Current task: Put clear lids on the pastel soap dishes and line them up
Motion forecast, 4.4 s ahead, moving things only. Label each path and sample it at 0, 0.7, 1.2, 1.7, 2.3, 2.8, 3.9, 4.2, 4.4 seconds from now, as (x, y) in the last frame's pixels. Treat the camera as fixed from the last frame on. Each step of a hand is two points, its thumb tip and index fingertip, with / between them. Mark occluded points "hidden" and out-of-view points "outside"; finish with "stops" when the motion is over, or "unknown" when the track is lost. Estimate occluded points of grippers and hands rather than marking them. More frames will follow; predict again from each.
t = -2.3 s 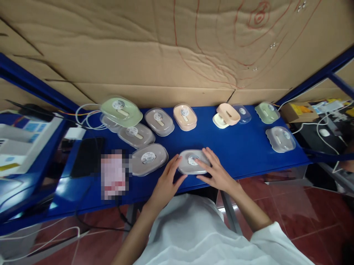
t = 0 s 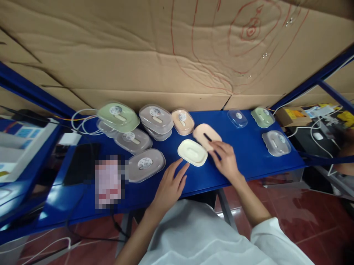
peach soap dish: (207, 137) (189, 160) (189, 162) (190, 160) (188, 159) (189, 160) (191, 162) (206, 149) (213, 131)
small clear lid with sticker: (237, 119) (237, 119) (237, 118) (197, 152) (187, 157) (188, 159) (191, 163) (207, 148) (214, 129)
left hand: (184, 176)/(189, 164) (181, 174)/(189, 166) (181, 175)/(187, 165) (182, 173)/(179, 157) (181, 172)/(179, 158) (181, 172)/(179, 157) (182, 173)/(183, 159) stops
right hand: (212, 150)/(209, 143) (201, 173)/(193, 167) (232, 125)/(240, 117) (211, 164)/(207, 154) (201, 169)/(192, 162) (199, 169)/(190, 158) (200, 172)/(196, 161) (212, 160)/(212, 148) (220, 144)/(222, 130)

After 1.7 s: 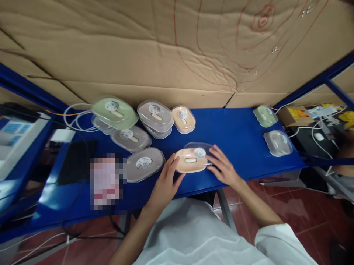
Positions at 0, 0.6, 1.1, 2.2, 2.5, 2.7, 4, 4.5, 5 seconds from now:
peach soap dish: (191, 160) (189, 159) (190, 160) (192, 162) (207, 149) (215, 130) (200, 119) stops
small clear lid with sticker: (199, 152) (188, 157) (189, 160) (192, 164) (209, 148) (216, 128) (201, 116) stops
large grey soap dish: (144, 164) (144, 164) (144, 164) (144, 164) (144, 164) (144, 164) (187, 155) (189, 146) (189, 146)
small grey soap dish: (278, 143) (278, 143) (278, 143) (278, 143) (278, 143) (278, 143) (224, 134) (227, 131) (227, 131)
small green soap dish: (265, 116) (265, 116) (265, 116) (265, 116) (265, 116) (265, 116) (265, 116) (260, 119) (243, 127)
small clear lid with sticker: (267, 114) (267, 114) (267, 114) (267, 114) (267, 114) (267, 114) (267, 114) (262, 117) (252, 118)
left hand: (182, 173)/(179, 157) (181, 172)/(179, 158) (181, 172)/(179, 157) (182, 173)/(184, 159) (182, 174)/(183, 159) (182, 173)/(184, 161) (185, 169)/(189, 162) (183, 178)/(191, 170) (187, 175)/(193, 169)
right hand: (212, 164)/(208, 154) (202, 168)/(193, 162) (199, 169)/(190, 158) (201, 172)/(197, 161) (213, 160)/(213, 148) (221, 143)/(224, 129) (222, 141)/(217, 134) (260, 120)/(262, 117) (241, 132)/(241, 127)

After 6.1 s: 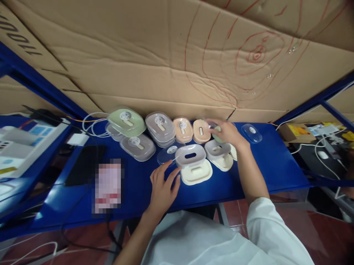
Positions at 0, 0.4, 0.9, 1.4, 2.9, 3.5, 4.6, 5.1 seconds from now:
large grey soap dish: (160, 127) (160, 127) (160, 127) (160, 127) (160, 127) (165, 127) (214, 129) (214, 129)
clear lid with sticker: (160, 123) (160, 123) (160, 123) (160, 123) (186, 118) hidden hidden hidden
peach soap dish: (183, 130) (183, 130) (182, 129) (183, 129) (186, 136) stops
large grey soap dish: (164, 142) (164, 142) (164, 142) (164, 142) (164, 142) (164, 142) (164, 142) (158, 134)
large cream drip tray: hidden hidden hidden hidden hidden (161, 136) (169, 125) (189, 124)
right hand: (209, 130)/(206, 120) (199, 143)/(197, 134) (188, 140)/(180, 128) (192, 145)/(176, 143) (187, 125)/(180, 115) (167, 132)/(163, 128) (176, 136)/(168, 136) (166, 142)/(153, 133)

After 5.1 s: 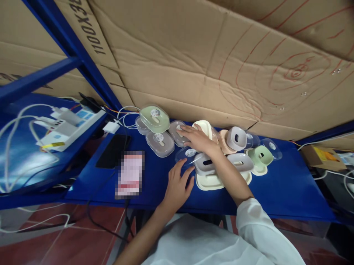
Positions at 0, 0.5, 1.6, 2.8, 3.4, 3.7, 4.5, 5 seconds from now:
large grey soap dish: (180, 133) (181, 133) (182, 135) (173, 149) (173, 149) (173, 149) (173, 149) hidden
large green soap dish: (154, 119) (154, 119) (154, 119) (175, 130) (204, 119) (191, 131) stops
left hand: (190, 176)/(193, 168) (190, 176)/(194, 167) (191, 177)/(194, 169) (191, 178)/(195, 171) (192, 178)/(195, 172) (191, 178)/(195, 171) (190, 181)/(196, 164) (139, 139)/(141, 128)
right hand: (185, 142)/(175, 132) (183, 143)/(177, 128) (184, 136)/(182, 127) (172, 135)/(174, 130) (197, 132)/(194, 123) (157, 158)/(146, 143) (156, 160)/(150, 156) (157, 161)/(162, 155)

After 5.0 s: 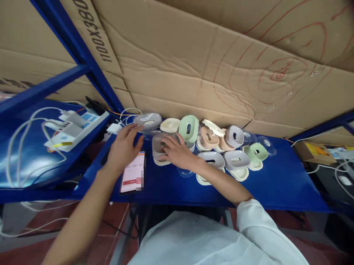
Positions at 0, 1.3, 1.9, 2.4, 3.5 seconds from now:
large grey soap dish: (166, 146) (225, 131) stops
clear lid with sticker: (166, 141) (172, 144) (164, 157) stops
grey soap dish: (148, 122) (152, 122) (165, 117) (201, 109) (205, 109)
clear lid with sticker: (147, 119) (150, 120) (163, 114) (196, 107) (198, 108)
cream drip tray: hidden hidden (173, 126) (204, 113) (211, 110)
left hand: (143, 138)/(144, 128) (149, 130)/(149, 114) (165, 124)/(158, 111) (200, 111)/(194, 108) (202, 112)/(199, 111)
right hand: (160, 158)/(164, 153) (161, 157)/(157, 142) (170, 131)/(181, 109) (206, 110)/(209, 101) (204, 112)/(204, 108)

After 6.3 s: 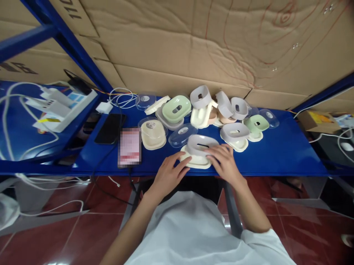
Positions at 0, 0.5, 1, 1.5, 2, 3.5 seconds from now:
large grey soap dish: (203, 146) (192, 155) (196, 158) (192, 158) (185, 162) (188, 158)
clear lid with sticker: (182, 135) (182, 135) (182, 135) (182, 135) (182, 143) (189, 154)
large cream drip tray: (196, 158) (190, 168) (194, 170) hidden hidden hidden
left hand: (187, 167)/(190, 159) (183, 170)/(184, 161) (181, 170)/(188, 165) (184, 173)/(188, 168) (175, 176)/(180, 171) (179, 169)/(181, 158)
right hand: (208, 157)/(203, 152) (200, 168)/(190, 164) (201, 171)/(194, 167) (200, 173)/(195, 159) (194, 149)/(188, 145) (197, 168)/(194, 152)

